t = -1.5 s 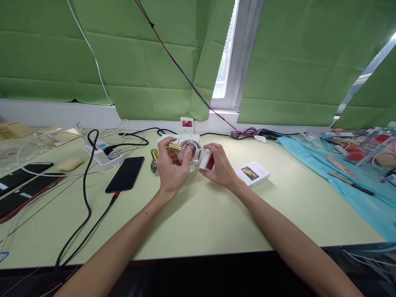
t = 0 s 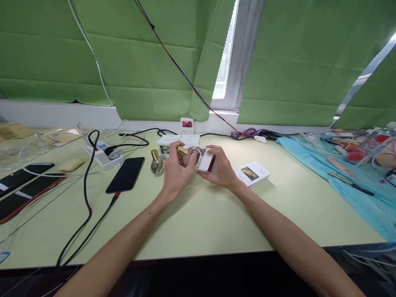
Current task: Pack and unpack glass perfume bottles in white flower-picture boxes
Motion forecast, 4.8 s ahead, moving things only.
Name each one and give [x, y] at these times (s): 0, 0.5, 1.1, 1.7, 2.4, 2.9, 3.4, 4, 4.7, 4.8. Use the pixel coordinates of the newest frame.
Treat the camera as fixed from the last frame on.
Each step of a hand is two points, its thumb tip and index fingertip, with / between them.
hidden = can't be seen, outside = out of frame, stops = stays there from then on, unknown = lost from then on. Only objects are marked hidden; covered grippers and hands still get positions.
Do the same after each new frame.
left hand: [196, 155]/[185, 145] [195, 155]/[185, 147] [194, 155]/[184, 151] [193, 155]/[183, 151] [194, 157]/[185, 153] [194, 159]/[186, 155] [194, 165]/[186, 159] [194, 167]/[187, 160] [191, 172]/[189, 161] [190, 172]/[190, 161]
right hand: [198, 172]/[206, 153] [198, 174]/[206, 154] [196, 175]/[207, 146] [195, 176]/[205, 152] [200, 178]/[203, 157] [200, 179]/[203, 158] [200, 180]/[202, 160] stops

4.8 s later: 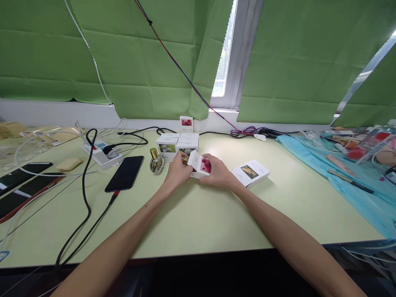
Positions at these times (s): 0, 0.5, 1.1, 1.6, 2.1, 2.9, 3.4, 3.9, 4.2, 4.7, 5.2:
glass perfume bottle with gold cap: [186, 159] [187, 160] [187, 160] hidden hidden [201, 162] [201, 163] [201, 162] [200, 162] hidden hidden
left hand: [189, 171]/[189, 160] [191, 170]/[192, 161] [192, 170]/[193, 163] [192, 166]/[196, 161] [194, 159]/[196, 161] [206, 161]/[207, 160] [208, 163]/[209, 160] [205, 162]/[209, 159] [204, 160]/[208, 158] stops
right hand: [199, 181]/[200, 160] [199, 181]/[200, 160] [199, 181]/[200, 160] [199, 179]/[200, 159] [197, 174]/[202, 154] [197, 175]/[202, 154] [197, 175]/[201, 155] [197, 175]/[200, 155] [196, 176]/[200, 152] [196, 177]/[199, 154] [197, 176]/[199, 156]

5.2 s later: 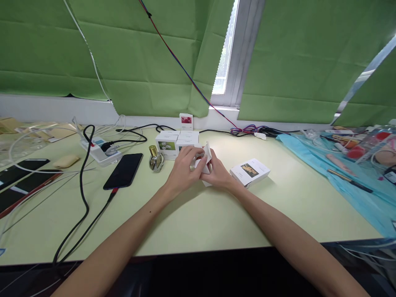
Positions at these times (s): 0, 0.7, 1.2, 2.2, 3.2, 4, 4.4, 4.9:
left hand: [204, 157]/[206, 156] [204, 158]/[206, 156] [204, 158]/[206, 155] [205, 158]/[198, 142] [205, 158]/[204, 150] [208, 159]/[208, 155] stops
right hand: [197, 175]/[199, 154] [197, 175]/[199, 155] [197, 175]/[200, 156] [196, 175]/[203, 145] stops

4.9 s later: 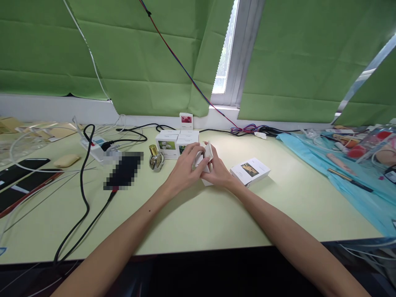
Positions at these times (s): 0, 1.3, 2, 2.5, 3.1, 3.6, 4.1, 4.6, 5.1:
left hand: [206, 158]/[208, 154] [210, 166]/[210, 152] [211, 165]/[208, 160] [211, 165]/[208, 159] [210, 165]/[207, 158] [210, 165]/[207, 157] [210, 165]/[206, 159] [209, 165]/[204, 161] [209, 166]/[201, 161]

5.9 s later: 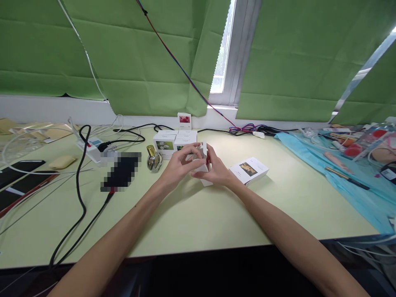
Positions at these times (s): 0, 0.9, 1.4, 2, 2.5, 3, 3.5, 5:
left hand: [207, 161]/[201, 163] [204, 157]/[201, 151] [208, 158]/[206, 147] [202, 159]/[201, 143] [204, 161]/[200, 144] [204, 162]/[204, 147] [204, 162]/[205, 148] [208, 165]/[207, 157]
right hand: [191, 174]/[199, 144] [191, 175]/[200, 143] [192, 175]/[202, 142] [193, 169]/[207, 138] [193, 168]/[207, 137] [195, 167]/[207, 139] [196, 167]/[203, 145] [196, 166]/[202, 150]

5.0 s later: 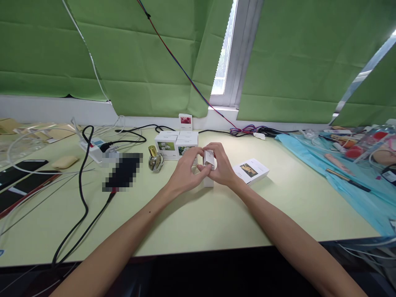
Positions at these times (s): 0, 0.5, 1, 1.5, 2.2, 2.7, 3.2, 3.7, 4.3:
left hand: [209, 166]/[208, 157] [208, 166]/[210, 157] [208, 162]/[208, 156] [208, 161]/[209, 152] stops

